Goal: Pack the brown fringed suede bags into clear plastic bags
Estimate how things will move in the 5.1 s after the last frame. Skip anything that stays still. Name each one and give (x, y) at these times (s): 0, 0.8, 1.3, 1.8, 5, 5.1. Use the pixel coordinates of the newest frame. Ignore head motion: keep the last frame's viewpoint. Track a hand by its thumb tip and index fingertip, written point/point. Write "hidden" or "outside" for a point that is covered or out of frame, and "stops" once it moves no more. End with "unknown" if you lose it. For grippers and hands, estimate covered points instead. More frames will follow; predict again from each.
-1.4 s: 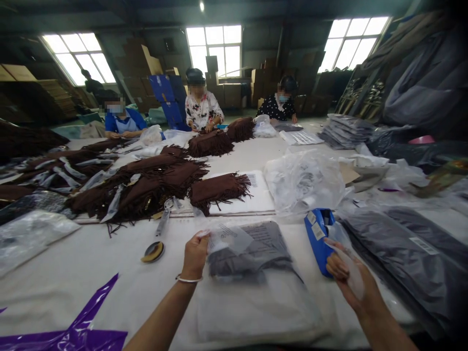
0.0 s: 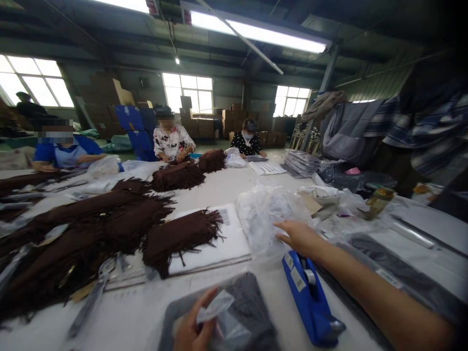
brown suede bag in clear plastic bag: (223, 317) (227, 335) (229, 336) (222, 324) (223, 317) (223, 326)
small clear plastic packet: (223, 314) outside outside (214, 331) hidden hidden
left hand: (220, 313)/(219, 290) outside outside outside outside outside
right hand: (276, 237)/(271, 226) outside outside/(219, 349) outside outside outside

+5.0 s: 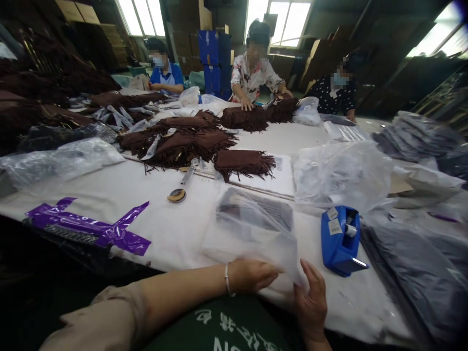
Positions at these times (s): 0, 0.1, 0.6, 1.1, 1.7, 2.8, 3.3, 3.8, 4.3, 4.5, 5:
brown suede bag in clear plastic bag: (254, 222) (254, 225) (254, 224) (251, 225) (252, 225) (251, 237) (251, 237) (249, 239) (246, 239) (246, 238) (241, 239)
left hand: (273, 281)/(281, 273) (245, 278)/(257, 271) (204, 235)/(223, 237) (186, 262)/(218, 252) (202, 230)/(204, 232) (247, 230)/(242, 232) (247, 230)/(242, 232) (244, 230)/(241, 232) (244, 230)/(239, 232) (244, 230)/(240, 233) (216, 228)/(213, 228)
right hand: (299, 280)/(303, 263) (298, 279)/(303, 261) (298, 279)/(279, 260) (310, 299)/(285, 268) (296, 264)/(294, 272) unknown

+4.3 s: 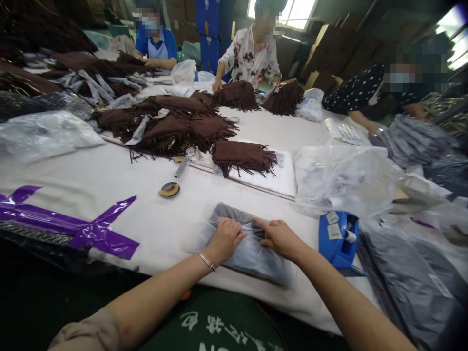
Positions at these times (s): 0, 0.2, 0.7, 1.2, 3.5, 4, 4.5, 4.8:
brown fringed suede bag with tag: hidden (179, 134) (179, 134) (179, 134) (188, 124) (166, 119) (219, 115) (268, 258)
left hand: (246, 235)/(241, 237) (246, 235)/(241, 237) (215, 231)/(211, 232) (217, 231)/(213, 231) (163, 137)/(168, 130) (134, 104)/(139, 102) (154, 93)/(172, 82) (240, 245)/(259, 241)
right hand: (263, 241)/(255, 216) (268, 232)/(270, 207) (252, 220)/(252, 226) (222, 231)/(226, 223) unknown

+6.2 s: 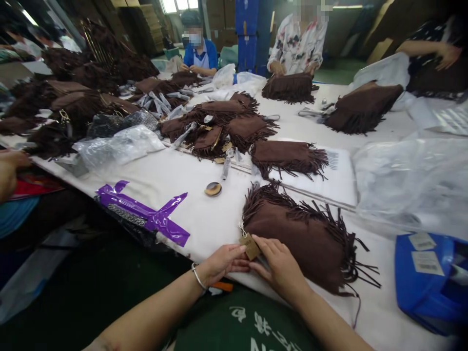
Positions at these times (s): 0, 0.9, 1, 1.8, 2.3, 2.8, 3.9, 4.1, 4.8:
brown fringed suede bag with tag: (301, 239) (301, 241) (302, 242) (302, 241) (301, 246) (305, 247) (300, 250) (306, 253) (307, 250)
left hand: (247, 249)/(253, 252) (245, 222)/(241, 230) (242, 222)/(239, 231) (224, 240)/(222, 244) (243, 258)/(234, 263) (257, 249)/(248, 264) (239, 207)/(247, 203) (277, 237)/(278, 219) (311, 281)/(344, 272)
right hand: (257, 262)/(254, 239) (259, 253)/(258, 226) (262, 255)/(256, 229) (273, 257)/(260, 232) (255, 251)/(261, 235) (266, 256)/(258, 230) (280, 274)/(259, 247) (272, 279)/(257, 253) (387, 327)/(343, 309)

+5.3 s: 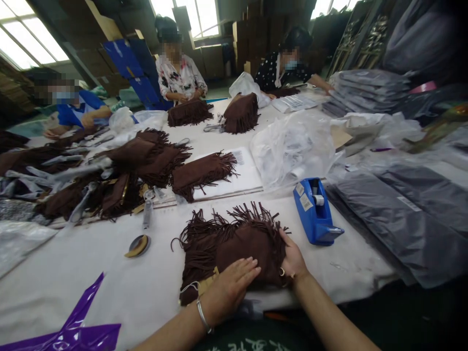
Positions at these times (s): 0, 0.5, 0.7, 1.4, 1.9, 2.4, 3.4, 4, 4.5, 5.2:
brown fringed suede bag with tag: (234, 255) (224, 260) (220, 258) (220, 251) (223, 261) (232, 265) (228, 264) (223, 265) stops
left hand: (244, 287)/(263, 270) (220, 273)/(227, 263) (169, 254)/(176, 253) (208, 209)/(216, 217) (211, 311)/(224, 283) (220, 228)/(228, 224) (222, 264)/(228, 258) (221, 268)/(227, 261) (231, 269)/(236, 249) (230, 272)/(234, 253)
right hand: (277, 231)/(261, 231) (239, 258)/(236, 234) (260, 262)/(250, 249) (228, 203)/(222, 215) (258, 285)/(241, 277) (267, 238)/(263, 229) (284, 231)/(273, 237) (240, 262)/(234, 241) (269, 258)/(253, 252) (243, 244)/(238, 239)

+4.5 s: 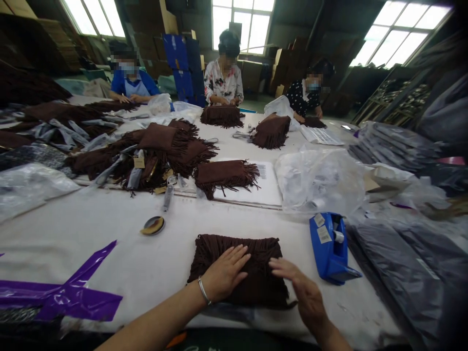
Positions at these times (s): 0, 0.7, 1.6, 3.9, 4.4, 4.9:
brown fringed suede bag with tag: (238, 271) (235, 271) (240, 267) (235, 245) stops
brown fringed suede bag: (225, 175) (225, 175) (225, 175) (221, 164) stops
left hand: (245, 274)/(254, 256) (245, 277)/(252, 260) (193, 251)/(197, 248) (226, 164)/(224, 163) (244, 193)/(245, 187) (241, 188)/(241, 191)
right hand: (291, 275)/(276, 265) (262, 254)/(257, 248) (241, 274)/(233, 257) unknown

